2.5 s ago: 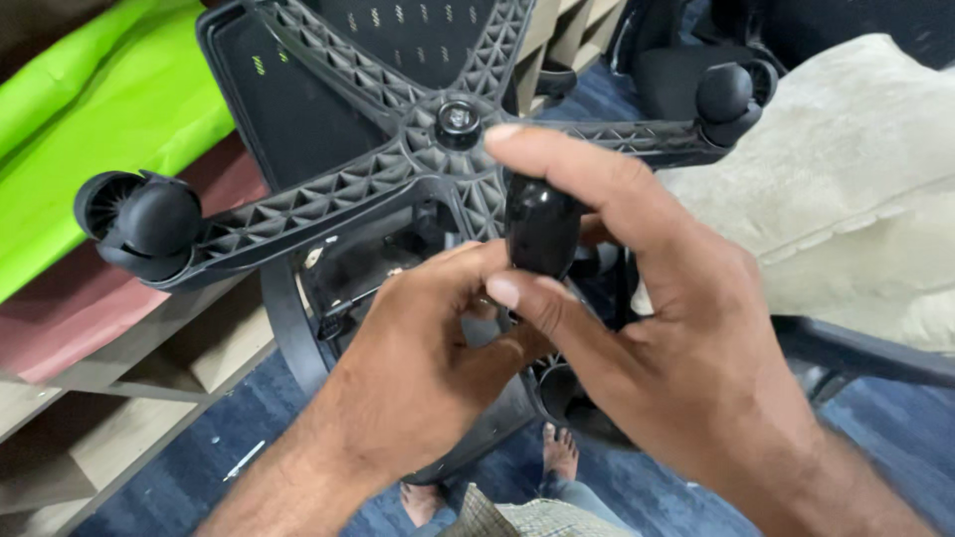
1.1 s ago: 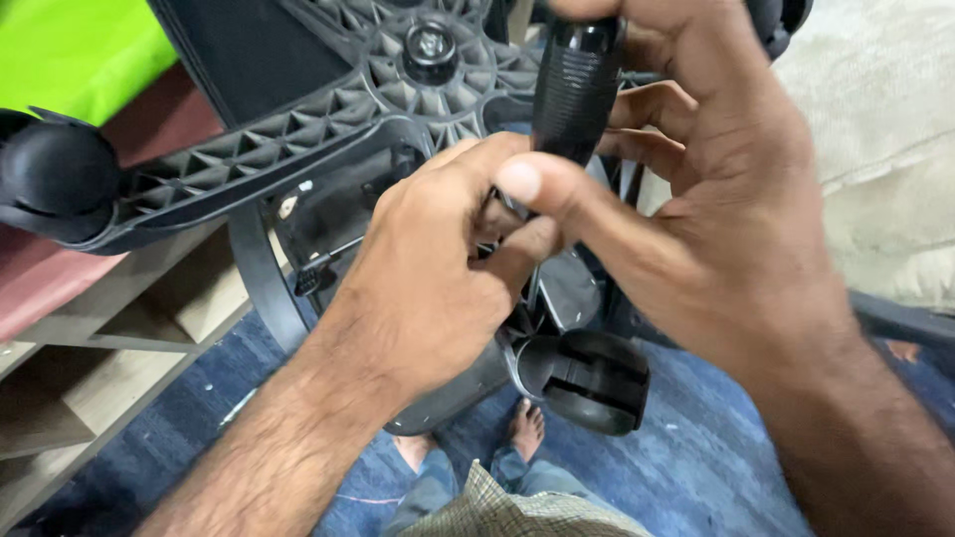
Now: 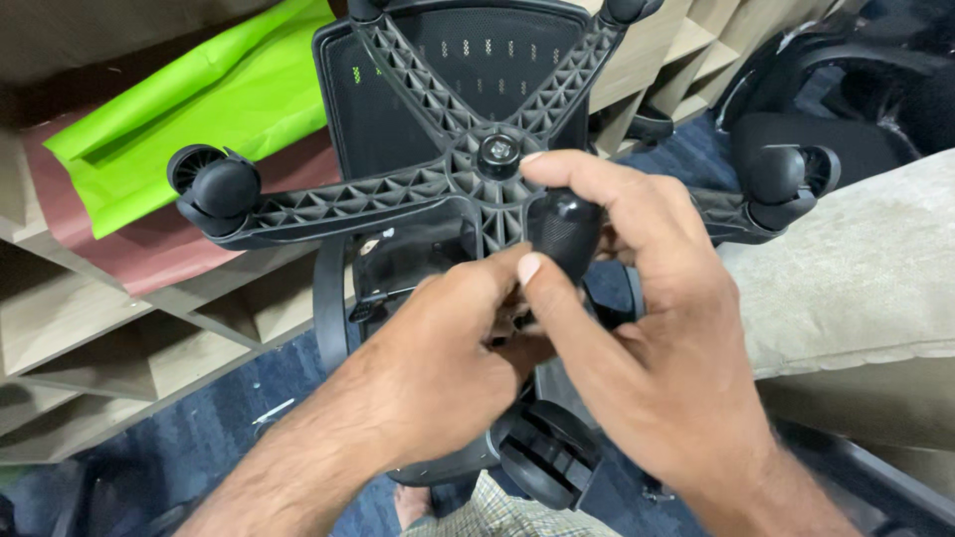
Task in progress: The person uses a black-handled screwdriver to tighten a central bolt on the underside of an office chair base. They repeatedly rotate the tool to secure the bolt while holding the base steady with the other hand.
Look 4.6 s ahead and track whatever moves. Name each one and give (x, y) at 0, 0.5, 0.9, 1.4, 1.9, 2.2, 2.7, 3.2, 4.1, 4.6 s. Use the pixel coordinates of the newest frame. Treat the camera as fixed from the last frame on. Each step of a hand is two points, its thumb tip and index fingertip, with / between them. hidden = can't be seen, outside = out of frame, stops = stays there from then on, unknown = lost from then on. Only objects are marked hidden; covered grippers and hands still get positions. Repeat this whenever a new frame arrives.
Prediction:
black-handled screwdriver: (557, 246) (556, 239) (552, 236) (551, 228) (554, 250) (540, 270) (514, 282) (519, 264) (467, 232) (459, 216)
left hand: (537, 340)/(563, 295) (552, 325)/(540, 279) (536, 322)/(535, 276) (546, 330)/(532, 289) (526, 335)/(522, 309) (528, 337)/(500, 296) (522, 343)/(503, 295) (513, 345)/(490, 317) (472, 325)/(485, 289) (472, 307)/(453, 300)
right hand: (531, 263)/(536, 165) (515, 249)/(530, 164) (504, 249)/(527, 154) (546, 254)/(528, 150) (534, 283)/(544, 156) (490, 280)/(536, 193) (454, 304)/(473, 211) (454, 287)/(473, 180) (424, 271)/(436, 134) (425, 247)/(416, 127)

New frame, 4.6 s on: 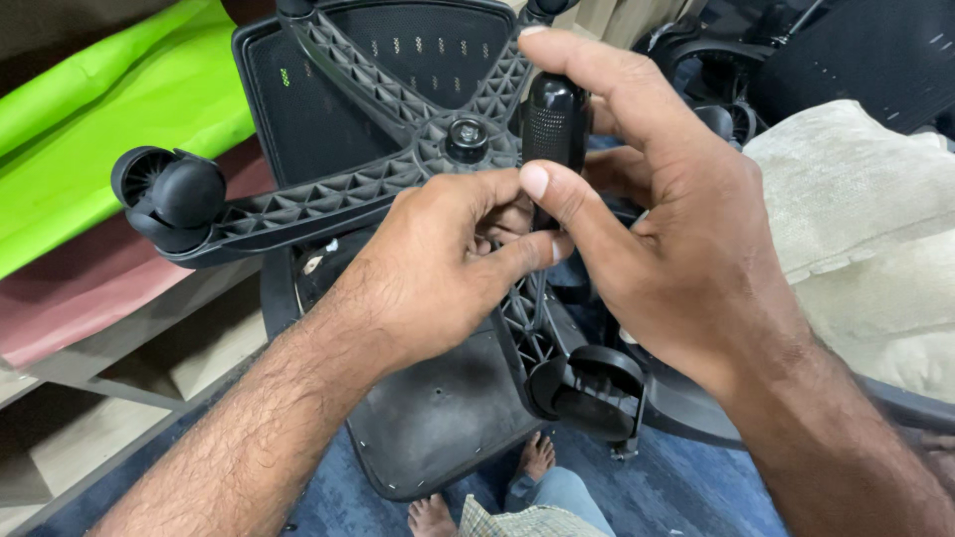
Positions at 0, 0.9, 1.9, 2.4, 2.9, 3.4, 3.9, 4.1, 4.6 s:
black-handled screwdriver: (552, 152) (569, 174) (570, 159) (566, 147) (528, 124) (500, 159) (503, 156) (499, 136) (503, 142)
left hand: (554, 253)/(524, 254) (555, 263)/(544, 248) (558, 244)/(561, 215) (570, 250)/(555, 242) (536, 236)/(520, 229) (524, 259)/(494, 244) (522, 251)/(488, 246) (504, 225)/(492, 233) (513, 237)/(495, 240)
right hand: (538, 180)/(541, 46) (539, 182)/(532, 97) (552, 173)/(550, 89) (530, 162)/(544, 46) (495, 140)/(507, 14) (473, 177)/(468, 78) (470, 175)/(464, 71) (481, 170)/(477, 52) (468, 164)/(462, 41)

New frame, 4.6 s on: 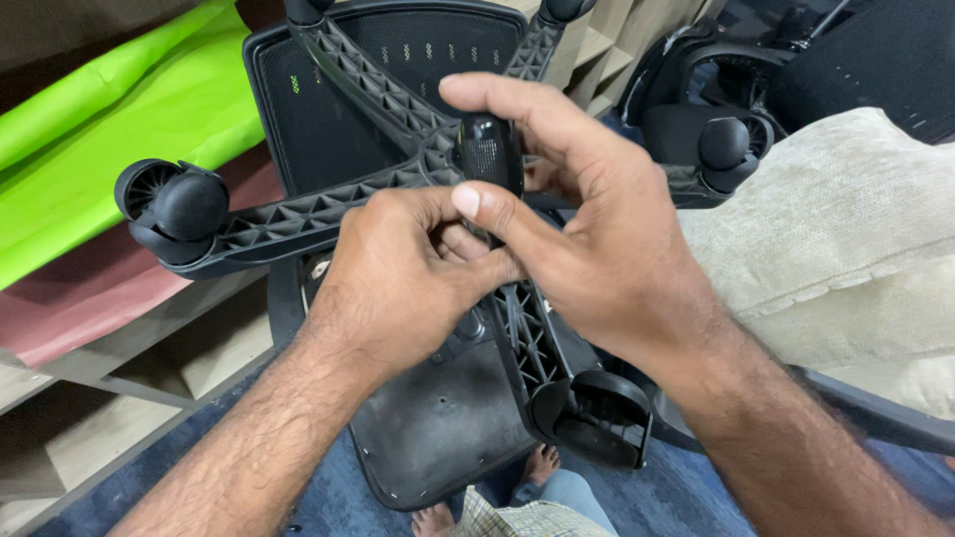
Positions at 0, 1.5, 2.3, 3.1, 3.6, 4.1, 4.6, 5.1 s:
black-handled screwdriver: (489, 170) (508, 204) (515, 192) (503, 197) (520, 186) (518, 170) (510, 178) (521, 174)
left hand: (504, 262)/(486, 264) (521, 296)/(493, 280) (517, 293)/(514, 267) (531, 287)/(516, 254) (523, 277)/(525, 247) (522, 266)/(518, 235) (528, 268)/(507, 231) (539, 266)/(535, 229)
right hand: (450, 197)/(444, 76) (465, 218)/(472, 127) (495, 211)/(478, 106) (476, 224)/(469, 110) (479, 221)/(483, 82) (490, 213)/(495, 75) (486, 200)/(481, 103) (492, 179)/(480, 105)

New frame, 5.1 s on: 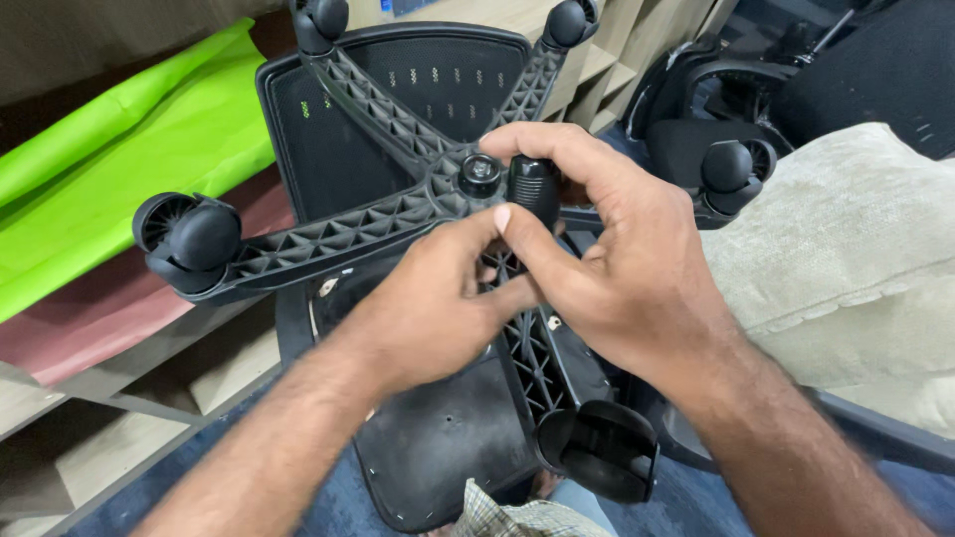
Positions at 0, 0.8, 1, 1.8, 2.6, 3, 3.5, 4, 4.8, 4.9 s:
black-handled screwdriver: (531, 201) (529, 211) (537, 214) (574, 208) (594, 205) (572, 208) (565, 189) (560, 187) (596, 196) (592, 193)
left hand: (548, 290)/(544, 252) (535, 287)/(530, 255) (549, 300)/(522, 279) (584, 296)/(555, 254) (599, 297)/(564, 259) (570, 296)/(556, 260) (556, 269)/(574, 222) (561, 267)/(564, 231) (596, 285)/(554, 263) (598, 276)/(563, 239)
right hand: (503, 208)/(492, 138) (486, 230)/(498, 150) (493, 226)/(492, 155) (572, 236)/(556, 136) (590, 229)/(574, 139) (567, 230)/(546, 118) (564, 222)/(559, 128) (563, 223)/(538, 125) (591, 225)/(587, 125) (580, 226)/(589, 136)

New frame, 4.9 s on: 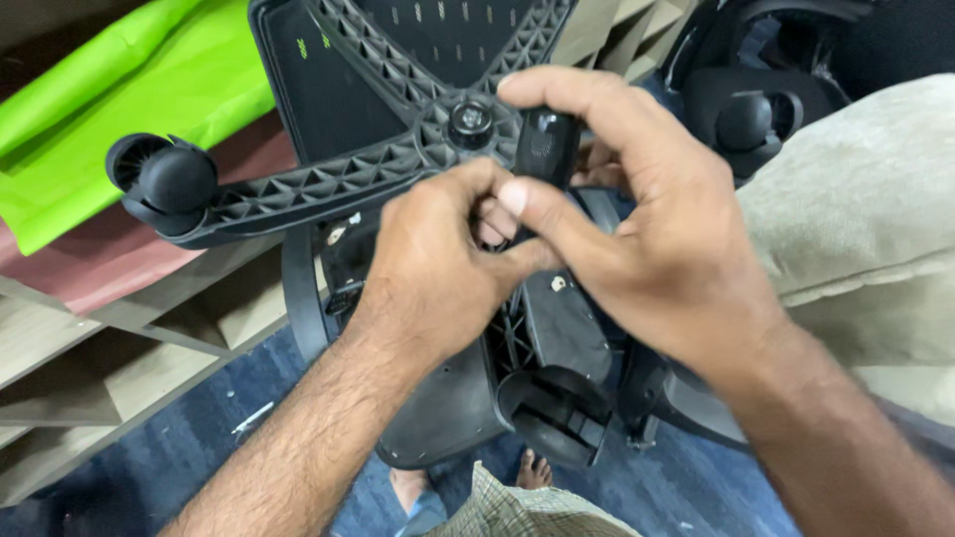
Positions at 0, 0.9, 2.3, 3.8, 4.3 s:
black-handled screwdriver: (543, 161) (558, 190) (554, 187) (569, 192) (546, 222)
left hand: (554, 251)/(523, 208) (543, 264)/(538, 213) (517, 266)/(543, 229) (569, 283)/(534, 240) (549, 290)/(511, 251)
right hand: (518, 199)/(525, 97) (524, 193)/(526, 112) (528, 193)/(513, 93) (553, 218)/(555, 103) (514, 247)/(509, 156)

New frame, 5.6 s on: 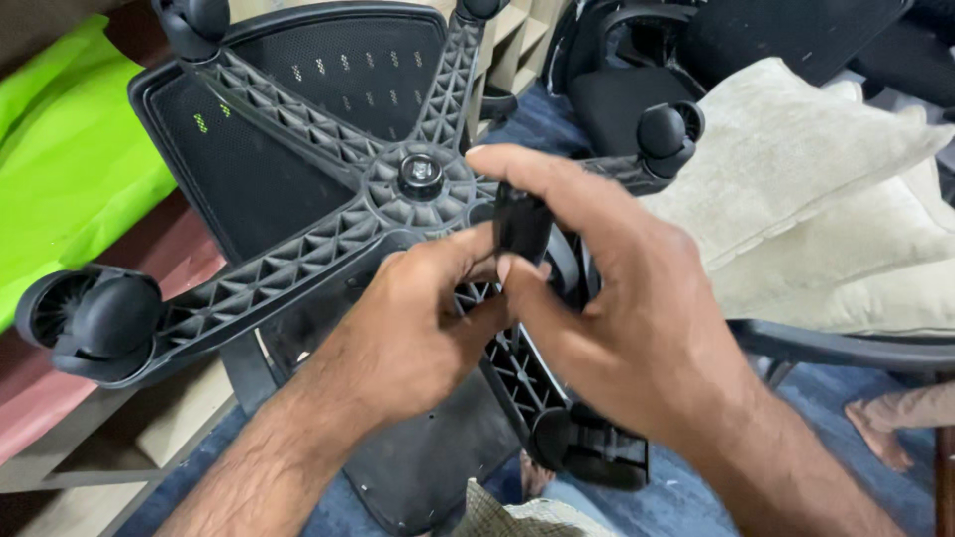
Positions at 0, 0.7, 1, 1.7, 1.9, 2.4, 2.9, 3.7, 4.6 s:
black-handled screwdriver: (521, 239) (530, 232) (544, 232) (541, 227) (542, 230) (531, 227) (541, 231) (558, 225) (556, 181)
left hand: (512, 309)/(524, 259) (517, 312)/(516, 262) (550, 303)/(556, 236) (540, 307)/(540, 241) (539, 295)/(533, 244) (524, 302)/(513, 256) (532, 311)/(523, 264) (563, 362)/(536, 265) (561, 263)/(528, 253)
right hand: (506, 267)/(491, 155) (518, 274)/(511, 166) (534, 259)/(516, 166) (557, 256)/(522, 166) (529, 268)/(522, 170) (514, 259)/(506, 161) (522, 263)/(516, 172) (556, 261)/(548, 142) (575, 206)/(557, 113)

